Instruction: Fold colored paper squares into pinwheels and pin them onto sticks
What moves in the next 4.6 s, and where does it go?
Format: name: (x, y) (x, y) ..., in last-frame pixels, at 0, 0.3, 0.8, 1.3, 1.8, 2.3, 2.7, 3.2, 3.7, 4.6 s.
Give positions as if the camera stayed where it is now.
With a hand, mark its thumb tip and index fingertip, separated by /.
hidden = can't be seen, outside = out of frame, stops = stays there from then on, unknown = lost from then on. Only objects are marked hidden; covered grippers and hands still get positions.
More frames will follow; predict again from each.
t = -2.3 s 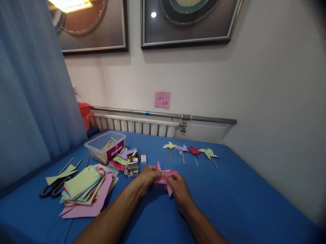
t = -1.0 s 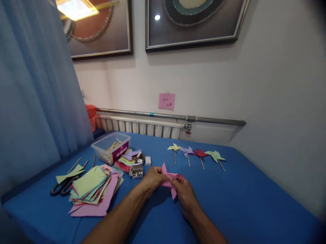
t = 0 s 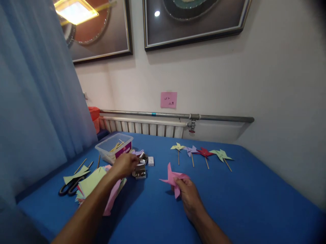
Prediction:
left hand: (135, 160)/(136, 162) (141, 173)/(142, 174) (138, 169)/(138, 172) (137, 174)/(137, 176) (138, 174)/(137, 178) (137, 170)/(138, 173) (137, 172)/(139, 173) (136, 172)/(138, 173) (153, 192)/(155, 197) (155, 192)/(155, 194)

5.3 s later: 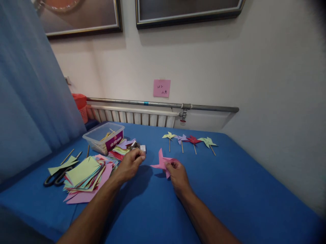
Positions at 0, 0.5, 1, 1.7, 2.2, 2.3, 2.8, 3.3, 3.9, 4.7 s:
left hand: (144, 158)/(144, 161) (161, 166)/(162, 169) (159, 165)/(160, 168) (158, 164)/(159, 167) (158, 164)/(159, 167) (158, 163)/(159, 166) (158, 163)/(159, 166) (158, 163)/(159, 167) (157, 163)/(158, 165) (161, 166)/(158, 162)
right hand: (164, 160)/(166, 166) (162, 160)/(162, 164) (160, 161)/(160, 164) (159, 163)/(160, 164) (159, 163)/(161, 164) (159, 163)/(161, 163) (159, 163)/(161, 166) (159, 163)/(162, 167) (159, 163)/(162, 165) (158, 164)/(159, 165)

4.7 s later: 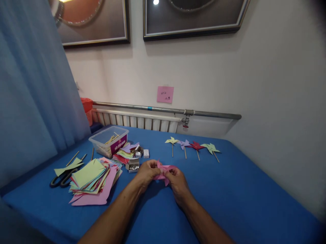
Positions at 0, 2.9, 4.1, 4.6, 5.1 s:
pink paper pinwheel: (164, 172) (164, 171) (168, 168) stops
left hand: (165, 171)/(162, 167) (119, 133)/(117, 134) (152, 161)/(151, 162) (157, 171)/(158, 173) (157, 170)/(158, 172)
right hand: (162, 169)/(163, 169) (164, 168)/(167, 170) (168, 166)/(169, 166) stops

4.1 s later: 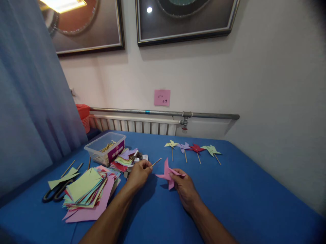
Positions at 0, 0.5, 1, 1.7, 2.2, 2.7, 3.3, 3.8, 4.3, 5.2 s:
left hand: (152, 168)/(150, 169) (157, 178)/(158, 180) (156, 177)/(158, 179) (157, 178)/(158, 181) (156, 178)/(158, 181) (157, 178)/(159, 182) stops

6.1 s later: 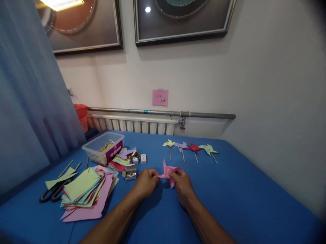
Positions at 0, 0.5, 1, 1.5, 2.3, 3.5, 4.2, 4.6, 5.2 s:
pink paper pinwheel: (168, 173) (168, 164) (159, 153) (166, 158) (170, 163) (169, 160) (161, 164) stops
wooden stick: hidden hidden (157, 177) (162, 180) (164, 185) (166, 182) (161, 189) stops
metal thumbtack: hidden (167, 164) (159, 153) (166, 158) (170, 163) (168, 160) (161, 164) stops
left hand: (158, 178)/(158, 181) (161, 177)/(158, 180) (161, 170)/(159, 173) (167, 173)/(162, 178) (171, 177)/(164, 183) (162, 170)/(159, 174) (159, 164)/(156, 168) (158, 164)/(155, 168) (162, 168)/(159, 174)
right hand: (168, 170)/(170, 172) (174, 164)/(175, 165) (154, 177)/(158, 183) (170, 165)/(165, 170) (170, 166)/(170, 173) (165, 170)/(165, 175) (159, 174)/(159, 180) stops

